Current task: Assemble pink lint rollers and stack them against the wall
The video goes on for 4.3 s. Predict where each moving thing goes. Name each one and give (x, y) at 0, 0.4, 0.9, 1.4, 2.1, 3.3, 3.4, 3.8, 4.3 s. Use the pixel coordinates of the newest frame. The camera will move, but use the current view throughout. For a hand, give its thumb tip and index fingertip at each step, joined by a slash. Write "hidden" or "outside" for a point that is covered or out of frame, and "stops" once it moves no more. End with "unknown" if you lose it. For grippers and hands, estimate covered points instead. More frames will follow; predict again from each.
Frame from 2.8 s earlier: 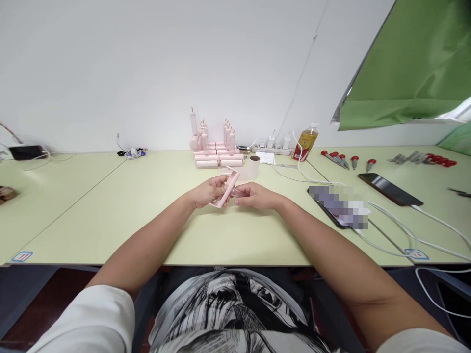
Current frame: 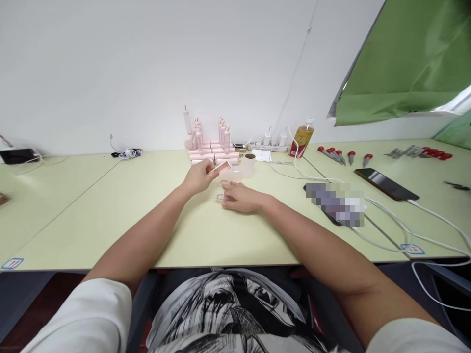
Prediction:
pink roller frame: (220, 169) (233, 181) stops
clear roller handle: (222, 198) (222, 204) (223, 196) (227, 189) (229, 195) (215, 179) (217, 175) (231, 176) (251, 173)
pink heart-loop handle cap: hidden hidden hidden hidden (235, 194) (257, 176) (256, 175) hidden hidden
left hand: (220, 173)/(214, 173) (229, 178)/(230, 177) (229, 175)/(230, 174) (220, 186)/(218, 185) (231, 197)/(226, 197) (221, 183)/(218, 179) (221, 180)/(215, 177) (229, 179)/(220, 177) (222, 181)/(219, 185)
right hand: (223, 207)/(231, 207) (223, 212)/(231, 212) (225, 204)/(232, 203) (229, 197)/(235, 199) (226, 189)/(241, 200) (255, 179)/(257, 179) (255, 177)/(257, 175) (236, 180)/(236, 170) (250, 171)/(255, 173)

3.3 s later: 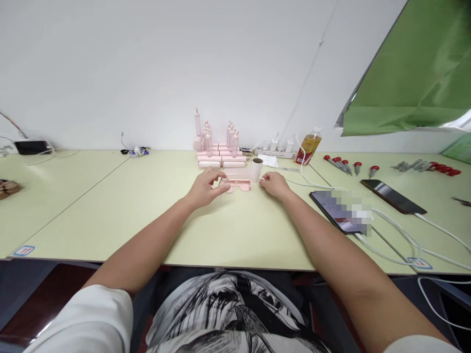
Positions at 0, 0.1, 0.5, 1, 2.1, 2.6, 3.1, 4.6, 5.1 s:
clear roller handle: (223, 180) (225, 177) (238, 178) (257, 177) (260, 174) stops
pink roller frame: (198, 143) (198, 143) (198, 143) (198, 143) (198, 142) (196, 139) (179, 146) (263, 167) (263, 166)
clear roller handle: (198, 125) (198, 125) (198, 125) (198, 125) (198, 125) (192, 124) (166, 131) (284, 165) (284, 164)
pink heart-loop handle cap: (197, 112) (197, 112) (197, 112) (197, 112) (197, 111) (190, 111) (155, 117) (315, 161) (316, 160)
white adhesive paper roll: hidden hidden hidden hidden hidden hidden (182, 150) (251, 168) (252, 168)
clear roller cover: hidden hidden hidden hidden hidden hidden (184, 152) (220, 172) (224, 173)
left hand: (228, 185)/(225, 181) (228, 182)/(222, 178) (236, 181)/(227, 179) (228, 183)/(224, 186) (197, 143)/(188, 135) (199, 148)/(190, 143) (177, 157)/(175, 156) (214, 183)/(221, 170) (223, 184)/(226, 164)
right hand: (260, 183)/(261, 183) (259, 181)/(262, 179) (243, 182)/(243, 173) (256, 175)/(260, 177) (259, 168)/(265, 162) (263, 165)/(268, 160) (267, 164)/(268, 162) (286, 154)/(276, 158) (286, 155)/(276, 158)

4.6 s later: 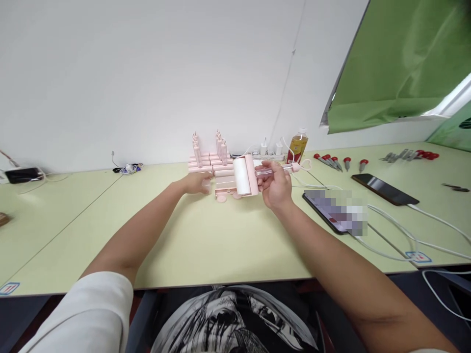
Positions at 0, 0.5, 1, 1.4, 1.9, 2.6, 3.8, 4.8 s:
pink roller frame: (251, 175) (252, 174) (252, 175) (247, 180) (214, 189) (221, 214) (218, 228) (218, 228)
clear roller handle: (271, 172) (271, 170) (272, 170) (264, 176) (226, 204) (225, 237) (225, 249) (225, 249)
pink heart-loop handle cap: (300, 166) (300, 165) (301, 165) (291, 166) (244, 220) (229, 264) (233, 276) (233, 276)
white adhesive paper roll: (241, 176) (242, 176) (242, 177) (237, 182) (207, 183) (220, 202) (216, 200) (218, 195)
clear roller cover: (213, 181) (217, 182) (218, 183) (215, 184) (210, 186) (199, 190) stops
left hand: (208, 193)/(214, 179) (217, 193)/(218, 173) (213, 194)/(216, 173) (210, 191)/(212, 175) (215, 191)/(216, 191) (223, 211)/(223, 208) (212, 206)/(208, 193) (215, 193)/(200, 185)
right hand: (273, 160)/(264, 164) (273, 160)/(264, 164) (272, 159)/(265, 164) (263, 164)/(257, 169) (234, 191)/(232, 181) (230, 206)/(236, 196) (229, 206)/(221, 196) (233, 201)/(223, 194)

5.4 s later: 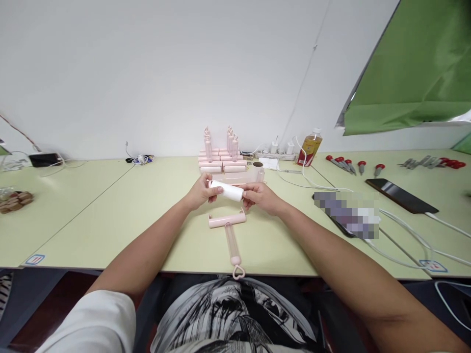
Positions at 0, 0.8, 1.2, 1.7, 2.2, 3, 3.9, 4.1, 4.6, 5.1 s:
pink roller frame: (227, 221) (227, 221) (227, 221) (227, 221) (227, 221) (227, 221) (227, 221) (227, 221) (222, 209) (222, 209)
clear roller handle: (232, 242) (232, 242) (232, 242) (232, 242) (232, 242) (232, 242) (232, 242) (232, 242) (227, 233) (242, 221)
pink heart-loop handle cap: (238, 268) (238, 268) (238, 268) (238, 268) (238, 268) (238, 268) (238, 268) (238, 268) (230, 259) (254, 238)
white adhesive paper roll: (227, 190) (227, 187) (230, 186) (241, 176) (236, 178) (242, 175) (187, 174) (190, 174) stops
pink round roll cap: (210, 184) (208, 183) (211, 184) (218, 187) (213, 192) (207, 198) stops
pink round roll cap: (244, 195) (243, 195) (242, 197) (242, 193) (227, 194) (217, 196) (217, 196) (217, 196) (217, 196) hidden
left hand: (225, 189)/(211, 180) (221, 181)/(208, 179) (226, 185)/(212, 182) (228, 186)/(221, 188) (228, 191)/(219, 196) (208, 186)/(207, 190) (186, 169)/(182, 161) (194, 173)/(189, 164) (220, 184)/(217, 190) (230, 204)/(236, 204)
right hand: (242, 197)/(232, 192) (243, 197)/(240, 185) (235, 195)/(234, 192) (249, 177)/(238, 179) (243, 179)/(234, 179) (250, 175)/(243, 177) (232, 202)/(226, 194) (230, 212)/(225, 205) (231, 212)/(230, 216) (234, 201)/(226, 197)

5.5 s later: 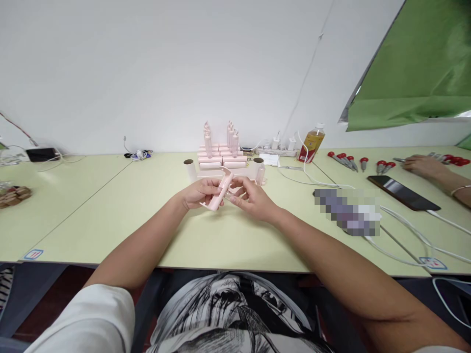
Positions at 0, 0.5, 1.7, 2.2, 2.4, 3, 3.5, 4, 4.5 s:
pink roller frame: (221, 192) (220, 190) (214, 184) (213, 185) (213, 185) (215, 184) (211, 185) stops
left hand: (225, 192)/(228, 190) (224, 189)/(222, 187) (211, 186)/(210, 190) (205, 189)/(203, 188) (204, 189)/(202, 189) (214, 192)/(212, 196) (234, 202)/(232, 199) (230, 208)/(224, 208) (238, 201)/(234, 203)
right hand: (229, 199)/(229, 182) (231, 197)/(231, 199) (231, 202)/(235, 206) (232, 203)/(233, 206) (231, 203)/(233, 206) (232, 204)/(233, 207) (231, 205)/(235, 206) (230, 201)/(243, 209) (232, 193)/(241, 204)

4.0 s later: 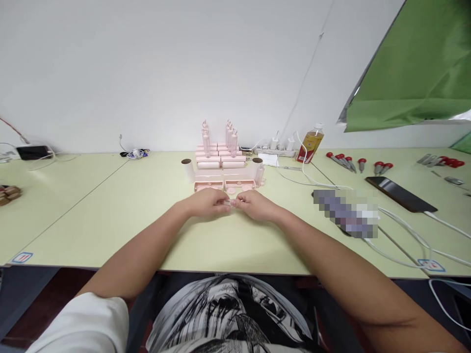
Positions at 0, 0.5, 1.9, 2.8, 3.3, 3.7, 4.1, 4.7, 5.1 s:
clear roller handle: (227, 204) (228, 199) (185, 181) (189, 175) stops
pink heart-loop handle cap: (235, 203) (235, 198) (183, 186) (185, 188) (185, 188) (185, 188) (186, 190) (186, 185) (186, 185)
left hand: (229, 209)/(222, 209) (237, 202)/(233, 204) (185, 191)/(180, 187) (179, 178)/(182, 173) (190, 174)/(183, 167) (191, 174)/(181, 165) (189, 191)/(178, 187) (180, 179)/(172, 181) (218, 137)/(216, 128)
right hand: (228, 202)/(241, 210) (231, 194)/(240, 205) (230, 212)/(229, 210) stops

